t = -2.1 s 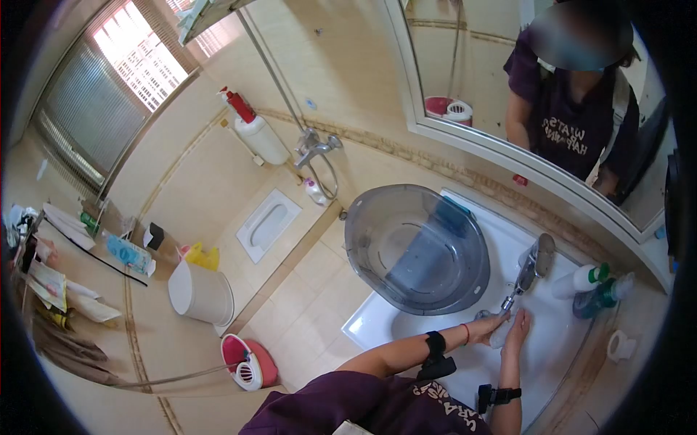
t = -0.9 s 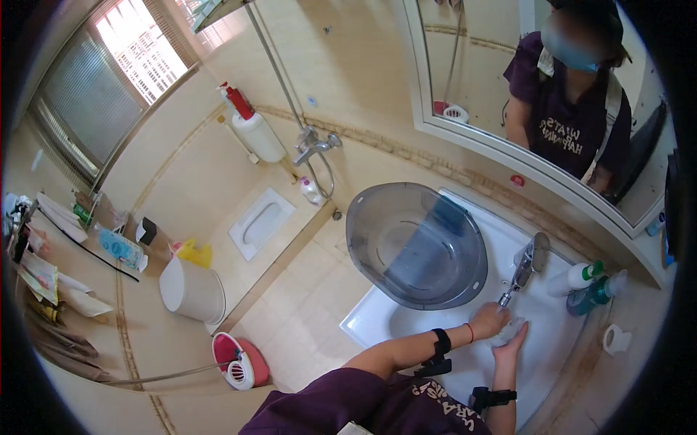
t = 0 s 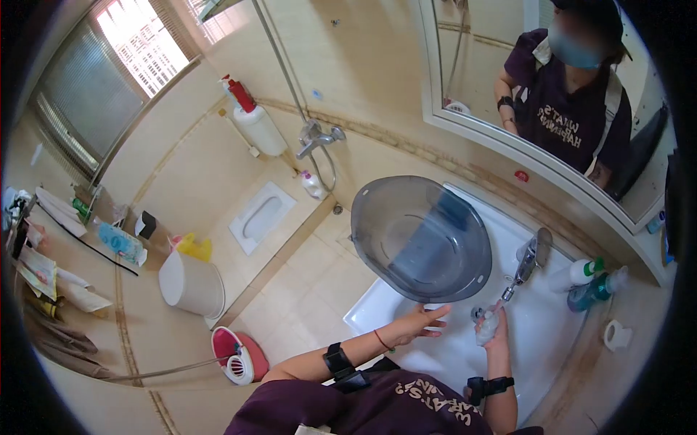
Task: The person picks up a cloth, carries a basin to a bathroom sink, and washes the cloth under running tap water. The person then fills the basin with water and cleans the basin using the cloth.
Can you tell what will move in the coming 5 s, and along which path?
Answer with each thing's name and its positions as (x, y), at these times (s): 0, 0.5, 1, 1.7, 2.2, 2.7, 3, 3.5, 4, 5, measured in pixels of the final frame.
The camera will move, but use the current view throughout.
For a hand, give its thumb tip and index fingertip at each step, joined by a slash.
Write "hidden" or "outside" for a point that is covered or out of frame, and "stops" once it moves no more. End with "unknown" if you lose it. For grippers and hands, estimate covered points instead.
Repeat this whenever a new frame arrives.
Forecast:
gray translucent plastic basin: (421, 239) (418, 241) (457, 305) (449, 322) (484, 319) (480, 316) (476, 317) stops
small white cloth: (487, 326) (498, 334) (513, 348) (512, 356) (541, 338) (523, 329) (483, 332) stops
left hand: (447, 304)/(438, 304) (405, 284)/(406, 279) (417, 327)/(410, 312) (402, 296)/(392, 289) (439, 306)/(432, 303) (437, 319)/(431, 316) (440, 325)/(436, 324) (435, 320)/(429, 322) (433, 323)/(426, 325) (431, 326)/(427, 322)
right hand: (502, 299)/(494, 307) (516, 308)/(504, 319) (529, 318)/(511, 327) (499, 340)/(494, 334) (530, 325)/(536, 320) (520, 313)/(527, 308) (492, 329)/(504, 311) (523, 330)/(519, 322) (553, 326)/(545, 330) (517, 368)/(527, 360)

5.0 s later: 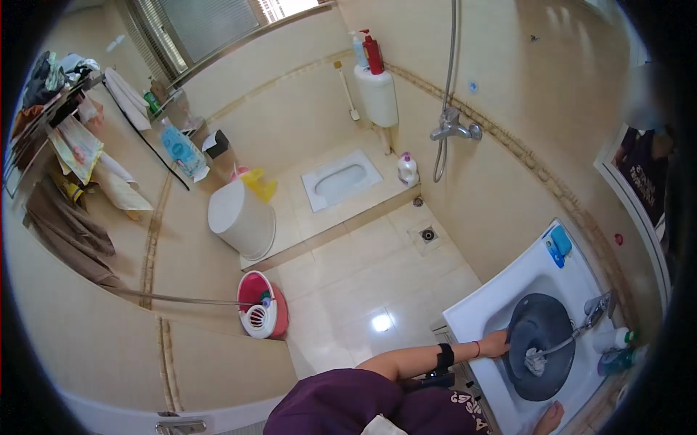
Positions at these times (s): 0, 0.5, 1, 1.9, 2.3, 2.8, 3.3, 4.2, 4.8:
right hand: (550, 404)/(557, 401) (527, 428)/(523, 433) (537, 424)/(533, 427) stops

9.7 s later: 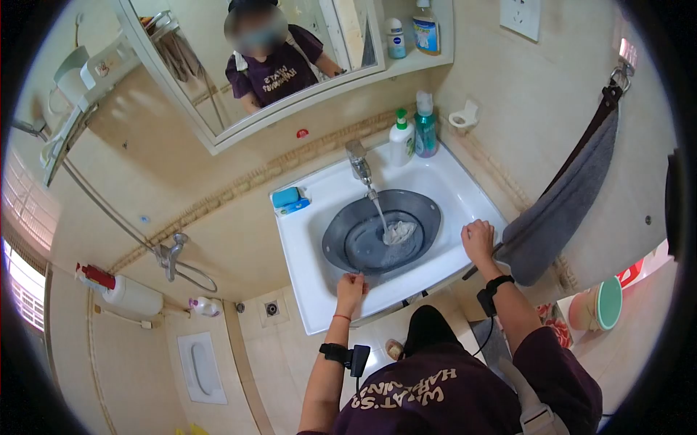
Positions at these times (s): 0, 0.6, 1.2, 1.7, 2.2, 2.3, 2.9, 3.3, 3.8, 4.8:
gray translucent plastic basin: (381, 232) (382, 232) (381, 232) (379, 234) (371, 238) (370, 238) (369, 241) (370, 240) (371, 238) (374, 235)

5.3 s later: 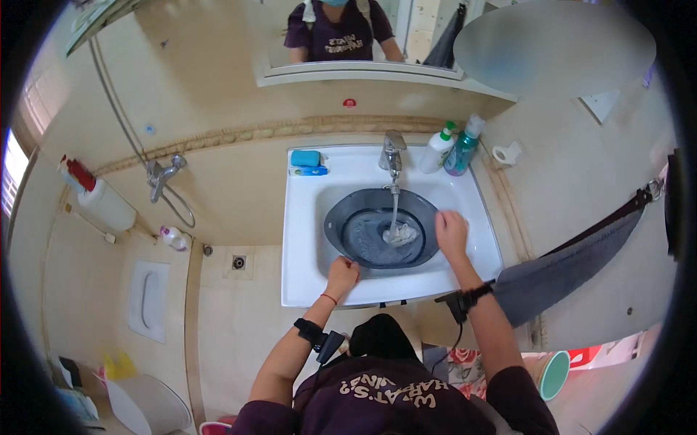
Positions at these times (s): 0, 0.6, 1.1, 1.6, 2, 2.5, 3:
gray translucent plastic basin: (383, 228) (387, 227) (390, 228) (400, 230) (418, 253) (429, 265) (427, 283)
small white cloth: (400, 235) (400, 235) (400, 235) (410, 242) (422, 261) (431, 276) (429, 288)
left hand: (356, 261)/(352, 265) (355, 256)/(354, 260) (351, 248)/(347, 250) (345, 230)/(343, 233) (356, 241)/(356, 244) (376, 257)/(372, 259) (373, 277)/(379, 275)
right hand: (439, 214)/(441, 211) (412, 173)/(413, 158) (416, 199)/(420, 198) (437, 206)/(440, 209) (466, 237)/(467, 241) (481, 266)/(483, 266) (470, 313)/(472, 308)

